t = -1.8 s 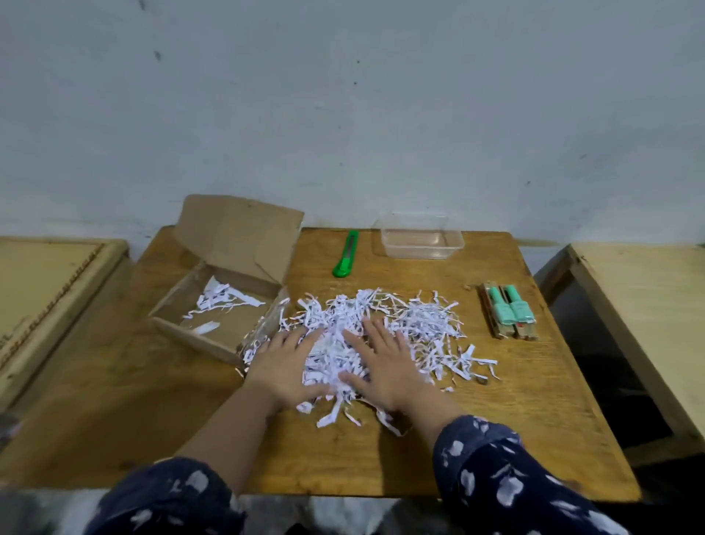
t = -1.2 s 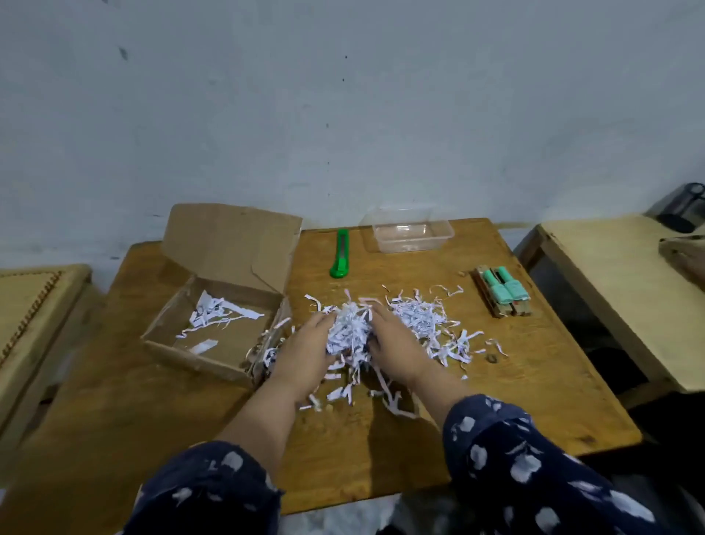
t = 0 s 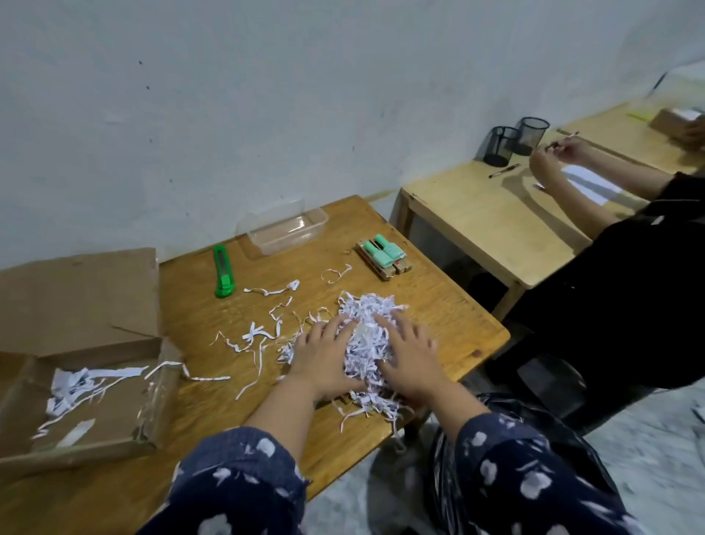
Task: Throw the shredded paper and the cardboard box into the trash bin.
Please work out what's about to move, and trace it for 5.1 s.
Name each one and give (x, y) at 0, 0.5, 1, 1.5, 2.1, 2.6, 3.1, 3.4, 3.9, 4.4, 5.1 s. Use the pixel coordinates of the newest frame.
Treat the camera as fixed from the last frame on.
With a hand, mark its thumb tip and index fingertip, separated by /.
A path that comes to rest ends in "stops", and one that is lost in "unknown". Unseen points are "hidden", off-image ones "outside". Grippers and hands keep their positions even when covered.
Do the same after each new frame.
pile of white shredded paper: (366, 344) (415, 274) (596, 393) (527, 506) (484, 511) stops
small bunch of white paper strips: (259, 331) (259, 331) (259, 331) (259, 331) (259, 331) (259, 331) (259, 331) (259, 331) (259, 331) (272, 346) (312, 337)
left hand: (367, 380)/(356, 314) (406, 284)/(409, 245) (592, 404)/(605, 362) (528, 505)/(534, 468) (532, 483)/(532, 460) (525, 385)/(530, 370) (308, 346)/(312, 327) (256, 373)/(235, 350) (277, 345)/(272, 324) (250, 357)/(227, 335) (259, 370)/(237, 347)
right hand: (382, 357)/(374, 311) (427, 276)/(423, 255) (632, 412)/(626, 381) (549, 511)/(546, 496) (554, 493)/(550, 480) (538, 382)/(530, 369) (381, 337)/(380, 314) (360, 335)/(365, 304) (306, 306)/(300, 288) (251, 318)/(235, 306) (319, 324)/(304, 316)

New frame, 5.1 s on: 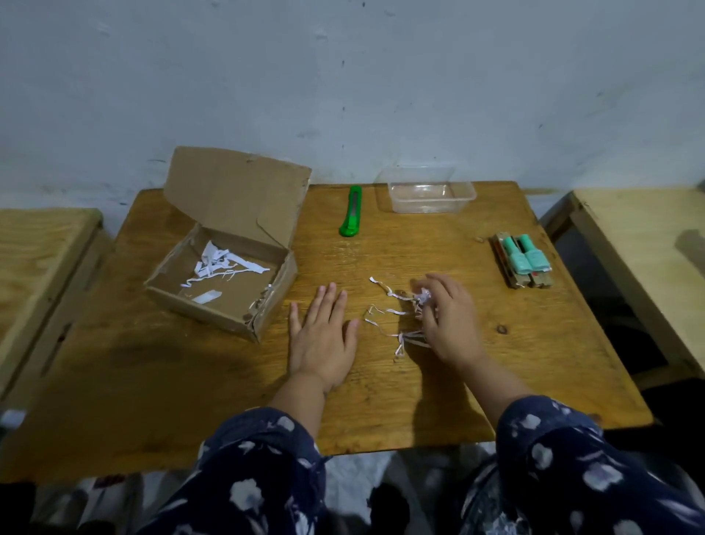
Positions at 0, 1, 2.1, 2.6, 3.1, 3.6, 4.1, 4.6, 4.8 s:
small bunch of white paper strips: (413, 309) (554, 369) hidden hidden hidden hidden hidden hidden hidden
left hand: (354, 315)/(343, 285) (449, 342)/(445, 315) (577, 403)/(579, 372) (433, 338)/(433, 311) (416, 353)/(420, 320) (514, 380)/(514, 345) (554, 399)/(552, 359) stops
right hand: (426, 300)/(414, 285) (562, 378)/(568, 392) outside/(659, 517) (489, 360)/(479, 347) (456, 392)/(448, 375) (614, 479)/(602, 465) outside outside outside

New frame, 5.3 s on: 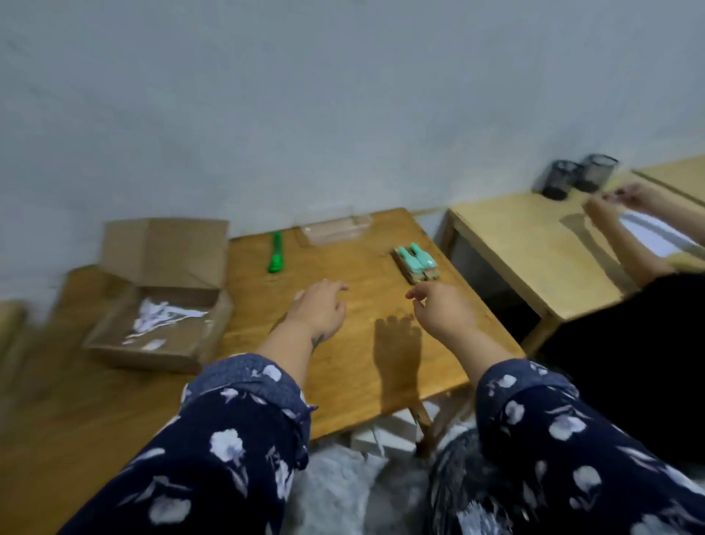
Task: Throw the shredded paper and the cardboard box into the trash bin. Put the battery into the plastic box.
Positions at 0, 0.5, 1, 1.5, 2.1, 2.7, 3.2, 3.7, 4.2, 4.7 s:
open brown cardboard box: (162, 301) (162, 301) (172, 304) (215, 294) (428, 316) (591, 506) outside outside outside hidden
left hand: (344, 297)/(348, 283) (134, 321)/(133, 300) (121, 289)/(100, 268) (158, 282)/(162, 253) (381, 290)/(393, 257) (571, 444)/(577, 423) (507, 520)/(504, 505) (533, 500)/(530, 495) (460, 328)/(464, 325) (324, 253)/(324, 240)
right hand: (418, 298)/(407, 294) (235, 297)/(233, 284) (222, 292)/(223, 251) (249, 280)/(250, 257) (487, 320)/(481, 294) outside/(675, 520) outside outside/(574, 529) (509, 342)/(491, 333) (410, 271)/(428, 251)

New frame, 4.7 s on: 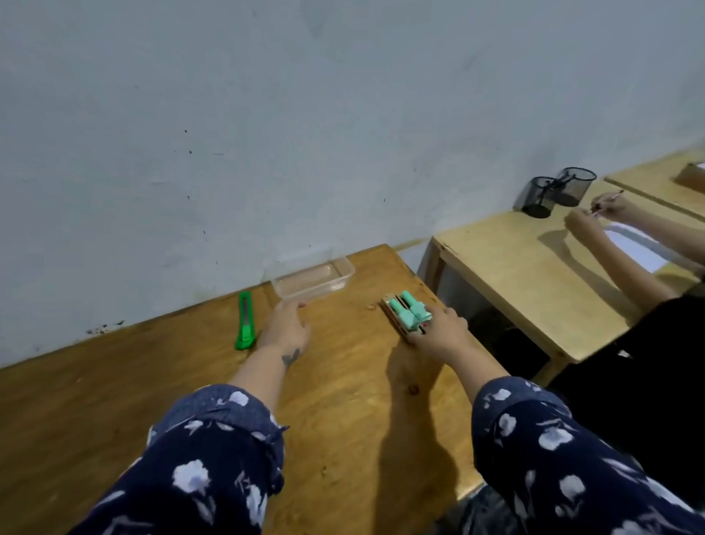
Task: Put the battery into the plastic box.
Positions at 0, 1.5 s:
mint green battery pack: (409, 313) (293, 286)
left hand: (307, 322)/(305, 303) (308, 336)/(292, 314)
right hand: (410, 332)/(426, 304) (309, 282)/(288, 261)

